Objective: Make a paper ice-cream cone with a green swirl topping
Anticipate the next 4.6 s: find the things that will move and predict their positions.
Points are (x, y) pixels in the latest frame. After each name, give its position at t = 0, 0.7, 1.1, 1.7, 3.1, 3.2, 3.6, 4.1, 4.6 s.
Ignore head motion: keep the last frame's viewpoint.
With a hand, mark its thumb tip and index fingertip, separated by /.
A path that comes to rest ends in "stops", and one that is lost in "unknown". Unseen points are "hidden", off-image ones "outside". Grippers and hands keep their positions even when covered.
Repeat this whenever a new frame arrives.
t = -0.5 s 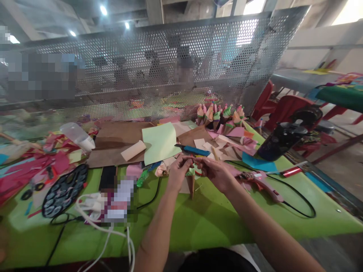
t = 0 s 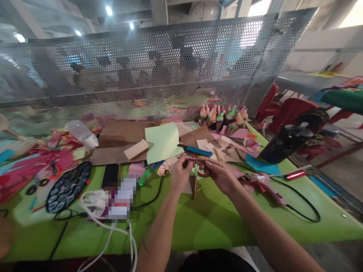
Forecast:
left hand: (194, 161)/(195, 161) (183, 152)/(184, 165) unknown

